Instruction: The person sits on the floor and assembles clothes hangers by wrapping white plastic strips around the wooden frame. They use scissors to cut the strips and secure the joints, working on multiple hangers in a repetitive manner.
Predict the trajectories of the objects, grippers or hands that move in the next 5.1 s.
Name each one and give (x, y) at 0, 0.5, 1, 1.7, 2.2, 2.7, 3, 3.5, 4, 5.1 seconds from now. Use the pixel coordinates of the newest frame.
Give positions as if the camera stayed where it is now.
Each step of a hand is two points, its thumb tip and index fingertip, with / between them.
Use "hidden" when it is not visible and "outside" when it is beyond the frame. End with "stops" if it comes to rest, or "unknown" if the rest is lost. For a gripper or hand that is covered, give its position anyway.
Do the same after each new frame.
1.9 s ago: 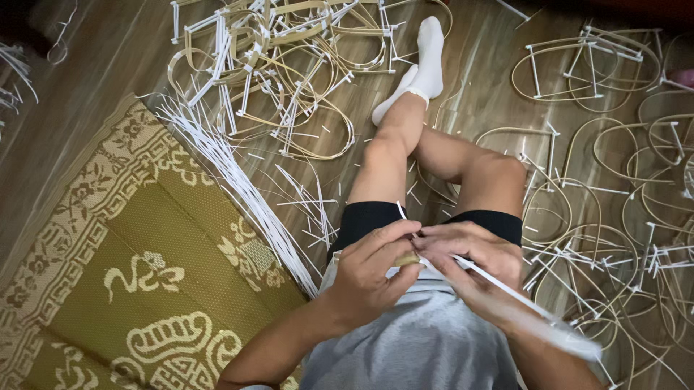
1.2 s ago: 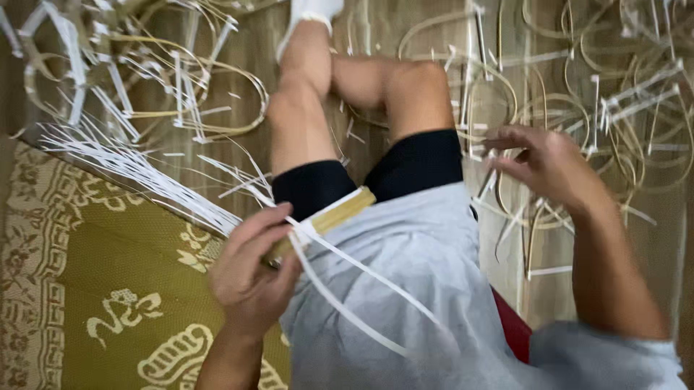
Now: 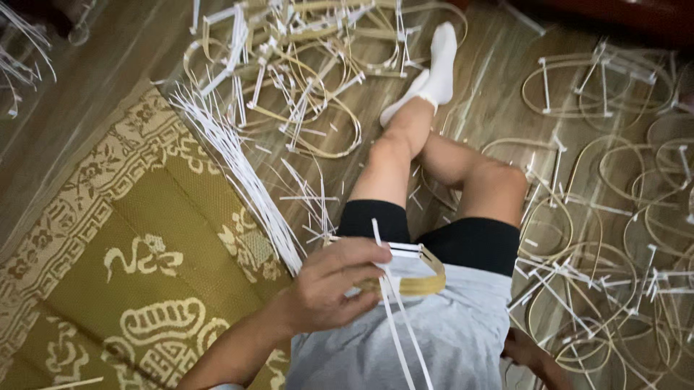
curved wooden hanger frame: (403, 277) (403, 289) (403, 287) (405, 291) (403, 290) (405, 291) (408, 290) (408, 292) (409, 291) (394, 238)
white plastic strip: (395, 320) (405, 325) (404, 321) (408, 324) (405, 323) (404, 321) (405, 322) (406, 323) (410, 323) (430, 276)
black scissors: hidden (507, 270) (444, 276) (446, 278) (450, 280) (456, 279) (471, 272) (459, 291) (454, 290) hidden
left hand: (381, 286)/(379, 273) (387, 300)/(385, 285) (389, 303)/(387, 282) (392, 303)/(394, 284) (393, 305)/(390, 287) (394, 305)/(391, 285) (391, 301)/(391, 286) (394, 304)/(395, 283) (397, 304)/(397, 287) (385, 252)/(376, 234)
right hand: (492, 325)/(499, 323) (493, 274)/(505, 242) (426, 288)/(453, 271) (426, 293)/(455, 276) (429, 295)/(459, 287) (434, 288)/(449, 272) (448, 277)/(469, 261) (440, 305)/(459, 298) (434, 298)/(452, 294) (504, 289)/(509, 295)

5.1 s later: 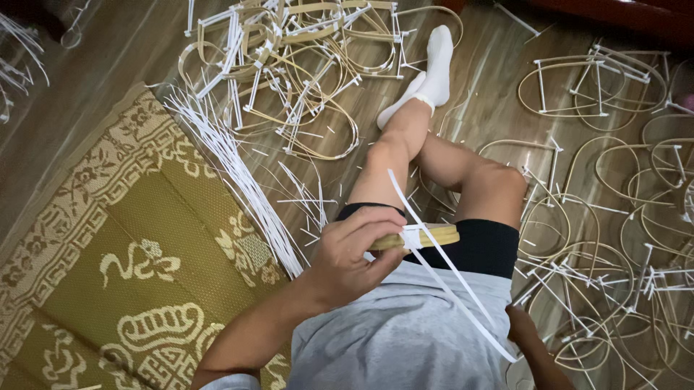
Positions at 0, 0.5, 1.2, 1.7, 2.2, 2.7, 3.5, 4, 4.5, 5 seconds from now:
curved wooden hanger frame: (414, 236) (389, 213) (386, 213) (326, 185) (411, 235) (407, 238) (404, 250) (416, 245) (421, 250) (419, 250)
white plastic strip: (450, 276) (446, 276) (427, 260) (412, 235) (595, 162) (590, 215) (574, 186) (595, 258) (623, 266) (629, 279)
left hand: (404, 249)/(397, 230) (405, 251)/(400, 235) (404, 244)/(394, 240) (317, 194)/(303, 178) (404, 236)/(399, 221) (401, 244)/(396, 230) (410, 259)/(404, 239) (413, 252)/(408, 238) (420, 257)/(415, 247) (420, 257)/(415, 245)
right hand: (496, 296)/(499, 303) (526, 254)/(530, 254) (447, 281)/(444, 238) (533, 287)/(524, 282) (474, 274)/(476, 262) (465, 263)/(478, 249) (431, 242)/(438, 235) (443, 269)/(456, 267) (438, 270)/(460, 267) (432, 266)/(455, 265)

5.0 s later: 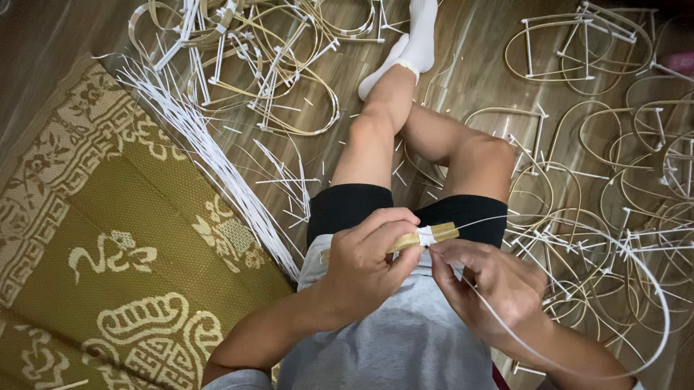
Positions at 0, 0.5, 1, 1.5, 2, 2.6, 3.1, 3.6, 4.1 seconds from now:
curved wooden hanger frame: (416, 237) (417, 238) (415, 239) (414, 240) (413, 240) (412, 244) (407, 252) (410, 251) (410, 244)
white plastic strip: (640, 265) (642, 280) (633, 285) (637, 297) (616, 290) (557, 275) (461, 301) (420, 243) (410, 231)
left hand: (417, 244)/(412, 232) (418, 247)/(413, 235) (418, 249)/(413, 233) (418, 247)/(413, 233) (417, 248)/(410, 232) (410, 257)/(404, 237) (410, 258)/(406, 240) (406, 259)/(407, 239) (399, 251)/(397, 235)
right hand: (430, 254)/(456, 253) (433, 252)/(459, 250) (434, 256)/(450, 245) (431, 257)/(458, 245) (432, 259)/(460, 243) (445, 260)/(486, 224) (440, 253)/(445, 243) (458, 271)/(455, 254) (434, 258)/(447, 221)

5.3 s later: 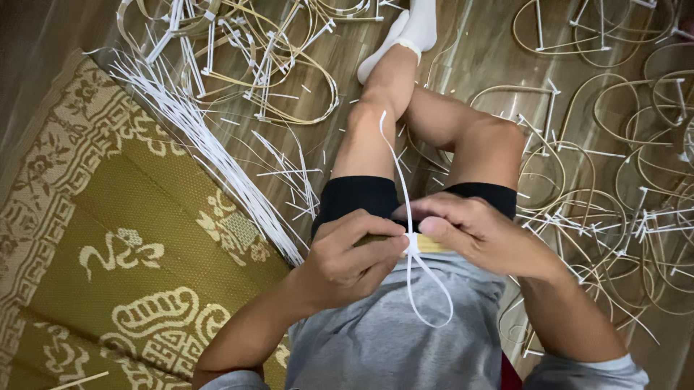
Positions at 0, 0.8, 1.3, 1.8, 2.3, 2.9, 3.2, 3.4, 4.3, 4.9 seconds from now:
curved wooden hanger frame: (421, 243) (414, 247) (421, 234) (409, 230) (406, 223) (417, 229) (414, 221) (415, 229) (424, 239) (414, 230)
white plastic strip: (411, 233) (424, 164) (427, 214) (505, 231) (493, 246) (480, 249) (430, 280) (437, 258) (407, 202) (405, 235)
left hand: (400, 250)/(403, 241) (410, 264)/(416, 253) (390, 244)/(406, 219) (383, 237)/(399, 210) (374, 234)/(394, 210) (420, 243)/(400, 230) (410, 234)/(392, 221) (407, 238)/(394, 221) (414, 250)/(405, 221) (414, 253)/(402, 227)
right hand: (426, 223)/(409, 207) (444, 228)/(430, 225) (447, 285)/(432, 263) (425, 249)/(427, 218) (423, 246)/(435, 247) (420, 247)/(434, 240) (455, 315)/(427, 292) (576, 236)/(571, 203) (425, 222)/(419, 201) (435, 244)/(445, 245)

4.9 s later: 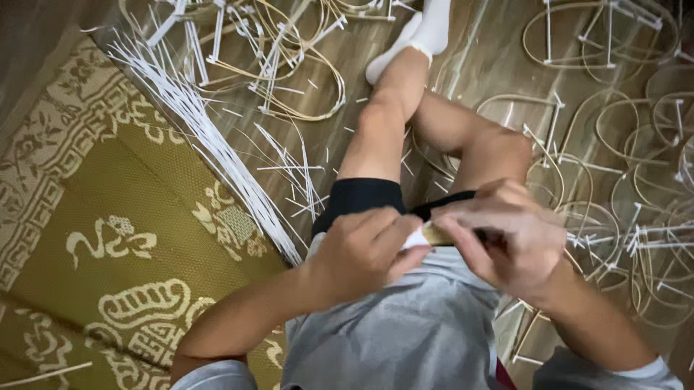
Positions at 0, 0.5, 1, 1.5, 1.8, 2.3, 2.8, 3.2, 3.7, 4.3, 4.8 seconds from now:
curved wooden hanger frame: (427, 234) (417, 238) (415, 241) (394, 199) (383, 199) (393, 212) (381, 214) (381, 217) (375, 217) (366, 224) (365, 230)
white plastic strip: (418, 238) (432, 320) (387, 300) (310, 292) (351, 295) (397, 302) (379, 313) (384, 318) (391, 317) (437, 308) (432, 314)
left hand: (424, 257)/(415, 230) (413, 254)/(421, 241) (415, 256)/(416, 246) (251, 277)/(249, 261) (341, 285)/(343, 275) (390, 238)/(389, 238) (386, 248)/(379, 237) (386, 248)/(380, 233) (376, 258)/(378, 239) (385, 258)/(379, 247) (375, 271)/(375, 254)
right hand: (447, 249)/(458, 251) (415, 288)/(436, 270) (429, 255)/(440, 229) (428, 200)/(434, 183) (420, 203)/(424, 187) (414, 217)/(418, 202) (402, 222)/(406, 209) (402, 225)/(406, 217) (402, 225)/(407, 219) (393, 244)/(396, 233) (393, 243)/(398, 236)

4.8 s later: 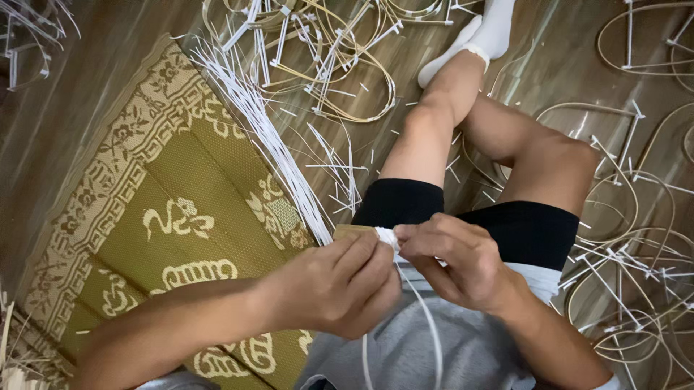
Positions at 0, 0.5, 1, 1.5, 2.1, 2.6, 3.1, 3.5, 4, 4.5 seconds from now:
curved wooden hanger frame: (377, 234) (378, 241) (395, 245) (394, 245) (399, 252) (456, 277) (451, 270) (440, 239) (446, 226) (446, 231)
white plastic strip: (432, 325) (426, 325) (386, 318) (359, 175) (390, 173) (306, 309) (317, 335) (322, 324) (370, 311) (410, 279)
left hand: (381, 274)/(382, 258) (382, 278)/(379, 264) (383, 235)/(382, 226) (324, 96)/(338, 99) (389, 162)/(386, 161) (423, 272)/(420, 250) (430, 285)/(425, 269) (415, 263)/(417, 247) (404, 263)/(399, 252) (398, 250)/(403, 231)
right hand: (405, 250)/(408, 244) (404, 253)/(416, 245) (416, 250)/(425, 244) (433, 259)/(441, 257) (441, 264)/(454, 265) (471, 290)/(478, 278) (475, 264)/(470, 262) (458, 237)/(449, 223) (430, 250)/(425, 245) (422, 254)/(419, 259)

